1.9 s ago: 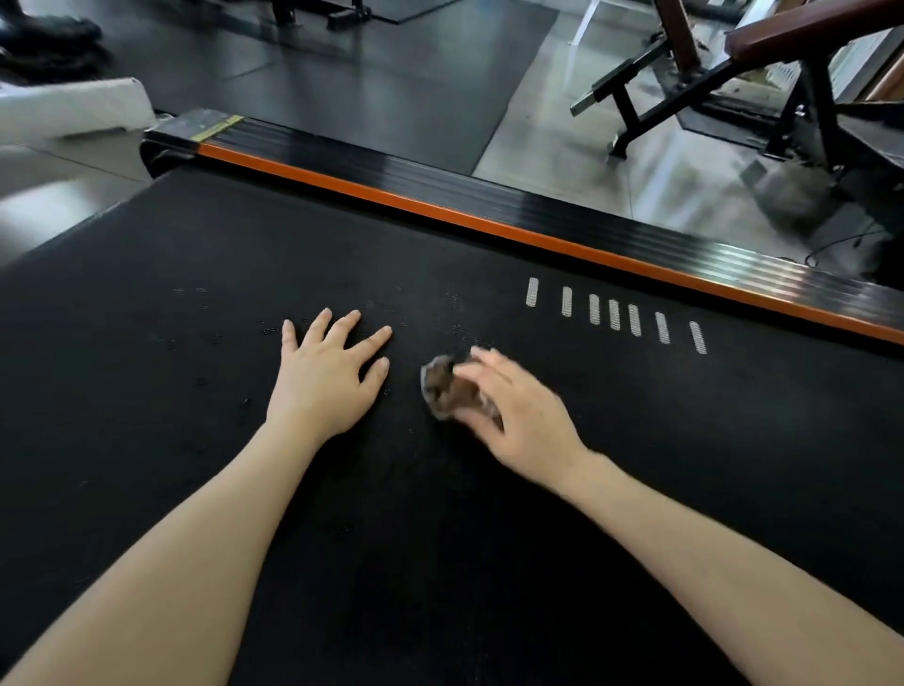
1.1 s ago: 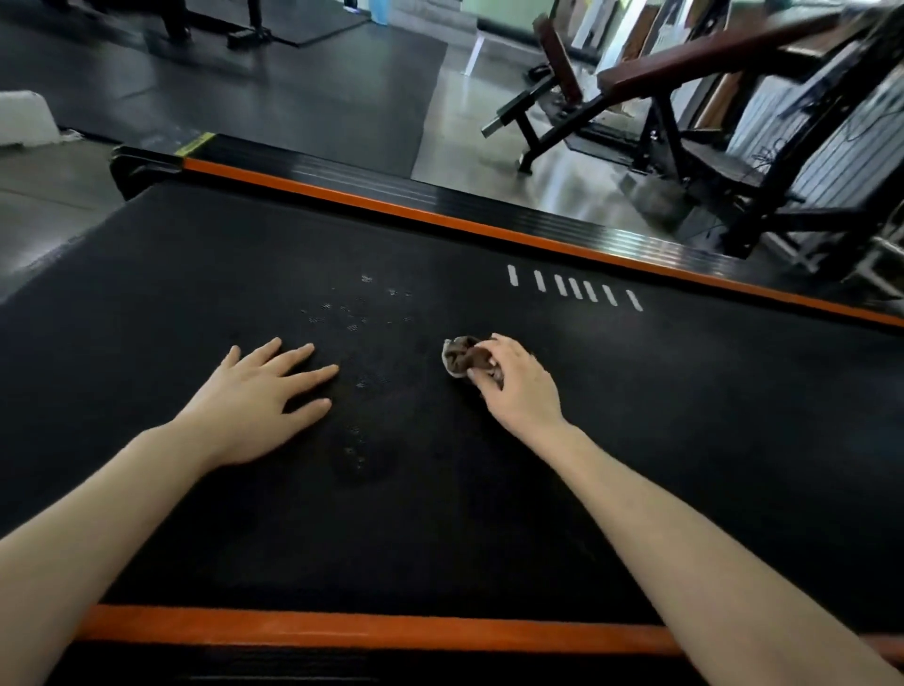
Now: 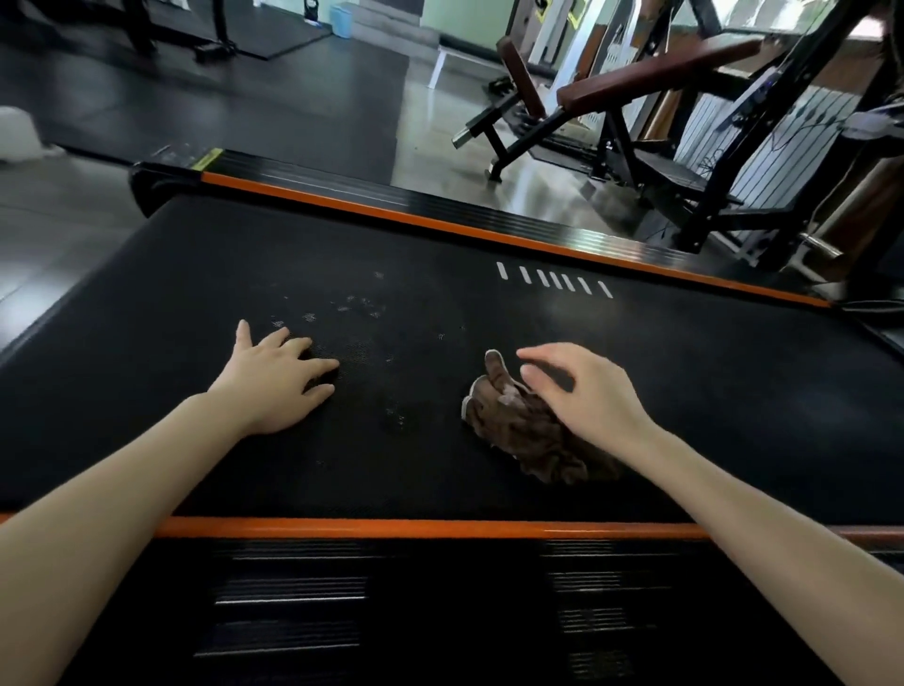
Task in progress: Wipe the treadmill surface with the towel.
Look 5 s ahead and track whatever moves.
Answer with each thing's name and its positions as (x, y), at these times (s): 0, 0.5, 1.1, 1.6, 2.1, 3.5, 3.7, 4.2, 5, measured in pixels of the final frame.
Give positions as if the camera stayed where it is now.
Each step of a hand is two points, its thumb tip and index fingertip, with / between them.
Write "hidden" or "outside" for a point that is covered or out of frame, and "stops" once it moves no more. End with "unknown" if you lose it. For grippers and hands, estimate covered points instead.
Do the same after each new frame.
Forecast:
brown towel with white trim: (531, 426) (486, 397) (432, 390) (476, 385) (424, 401) (382, 429) (460, 353) (461, 337) (408, 291)
left hand: (336, 379)/(341, 350) (340, 370)/(344, 335) (342, 369)/(344, 335) (342, 369)/(344, 336) (342, 369)/(344, 336) (309, 346)/(310, 324) (283, 340)/(283, 321) (326, 299)/(323, 278) (321, 287)/(314, 272)
right hand: (525, 361)/(516, 343) (472, 436)/(449, 404) (424, 445)/(406, 373) (444, 367)/(442, 331) (403, 407)/(378, 385) (379, 421)/(365, 418) (450, 336)/(446, 332) (449, 320)/(440, 307) (397, 282)/(390, 284)

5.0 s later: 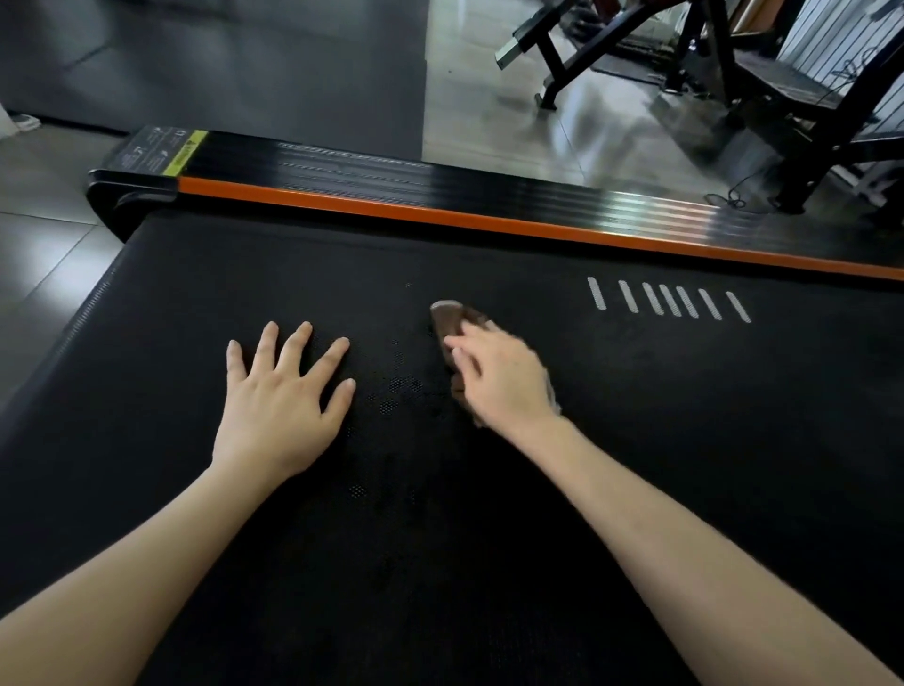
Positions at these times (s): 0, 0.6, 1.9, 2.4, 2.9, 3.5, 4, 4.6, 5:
brown towel with white trim: (473, 356) (437, 384) (472, 270) (456, 434) (429, 512) (365, 507) (285, 542) (280, 633) (278, 453)
left hand: (351, 379)/(340, 335) (344, 380)/(336, 344) (344, 378)/(336, 339) (345, 376)/(337, 335) (211, 509)/(207, 441) (186, 523)/(194, 455) (186, 524)/(195, 457) (175, 524)/(185, 452) (174, 512)/(186, 444)
right hand: (459, 348)/(447, 342) (414, 374)/(396, 361) (447, 267)/(445, 271) (440, 416)/(427, 413) (377, 603)/(365, 501) (326, 531)/(323, 500) (270, 571)/(266, 560) outside/(210, 626) (255, 460)/(250, 430)

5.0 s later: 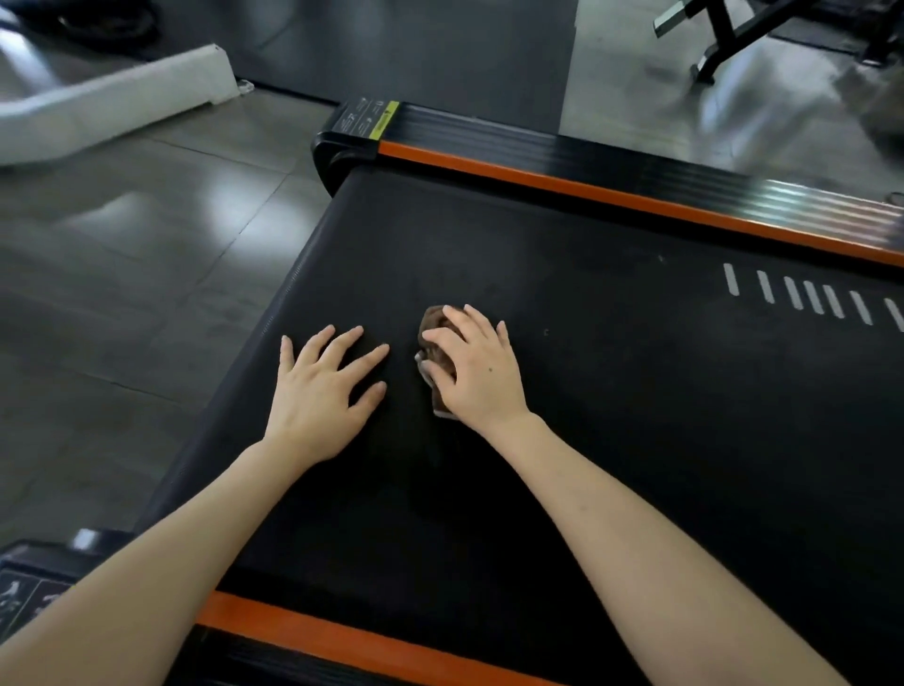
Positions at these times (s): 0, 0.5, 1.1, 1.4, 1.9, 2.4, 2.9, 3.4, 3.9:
brown towel with white trim: (444, 359) (535, 257) (478, 276) (534, 234) (576, 228) (474, 342) (525, 580) (340, 506) (421, 574)
left hand: (384, 378)/(382, 340) (384, 320)/(379, 283) (384, 321)/(377, 286) (387, 320)/(378, 291) (383, 320)/(376, 285) (382, 318)/(379, 285) (374, 343)/(366, 318) (272, 353)/(275, 338) (274, 371)/(275, 333)
right hand: (429, 360)/(425, 339) (522, 251)/(528, 237) (474, 284)/(471, 274) (521, 214)/(522, 209) (573, 236)/(571, 226) (470, 376)/(461, 370) (556, 668)/(516, 566) (324, 556)/(312, 495) (421, 628)/(380, 559)

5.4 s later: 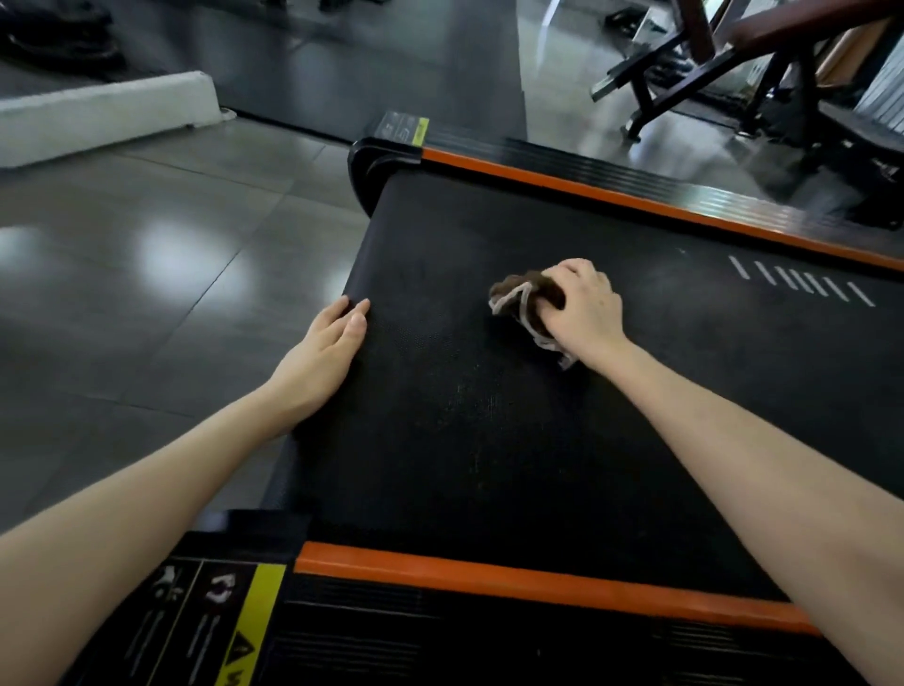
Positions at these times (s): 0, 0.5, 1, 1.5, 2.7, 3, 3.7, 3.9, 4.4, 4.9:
brown towel with white trim: (533, 311) (519, 415) (513, 342) (537, 284) (422, 230) (476, 190) (488, 198) (447, 224) (405, 288) (365, 352)
left hand: (363, 308)/(372, 293) (415, 314)/(413, 284) (397, 291)/(373, 257) (403, 261)/(385, 237) (386, 258)/(364, 239) (390, 256)/(366, 236) (386, 256)/(364, 234) (386, 254)/(365, 239) (236, 286)/(269, 307) (220, 349)/(245, 364)
right hand: (533, 295)/(535, 276) (490, 429)/(490, 415) (490, 337)/(491, 329) (520, 279)/(528, 273) (410, 234)/(405, 230) (473, 181)/(479, 176) (477, 194)/(477, 188) (434, 230)/(432, 223) (383, 288)/(386, 284) (346, 349)/(334, 340)

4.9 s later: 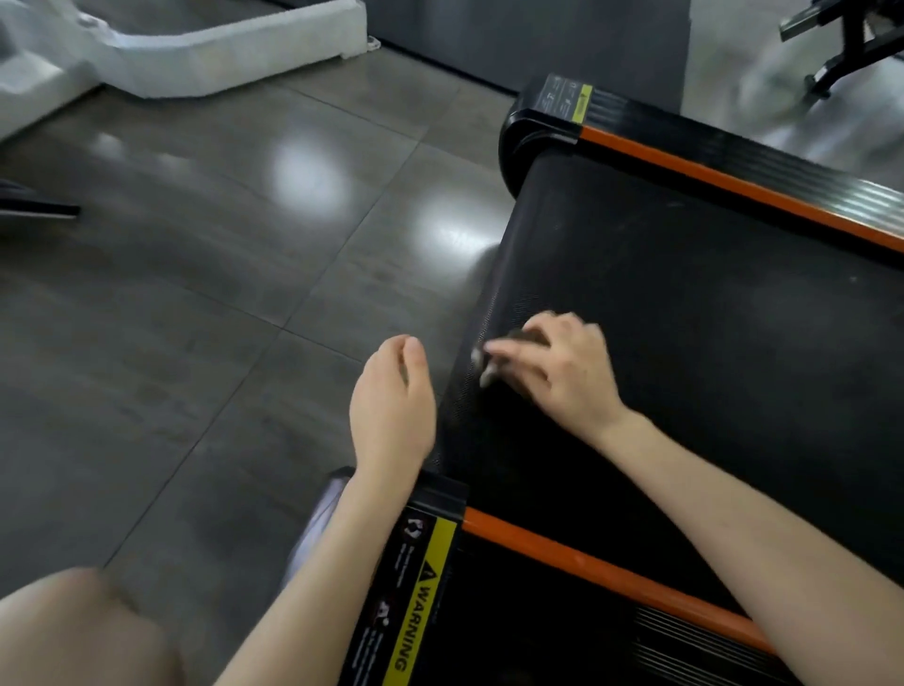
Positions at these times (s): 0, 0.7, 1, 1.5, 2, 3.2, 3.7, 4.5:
brown towel with white trim: (514, 355) (466, 352) (497, 247) (493, 284) (593, 197) (613, 262) (519, 409) (525, 423)
left hand: (408, 339)/(417, 348) (393, 397)/(379, 442) (397, 402)/(381, 441) (428, 374)/(411, 389) (563, 300)/(494, 256) (544, 282)/(492, 255) (465, 244)/(472, 268) (321, 248)/(345, 267)
right hand: (500, 351)/(488, 337) (457, 355)/(450, 350) (485, 252)/(482, 250) (486, 290)/(482, 285) (594, 186)/(593, 176) (609, 277)/(604, 265) (534, 433)/(487, 424) (516, 448)/(493, 426)

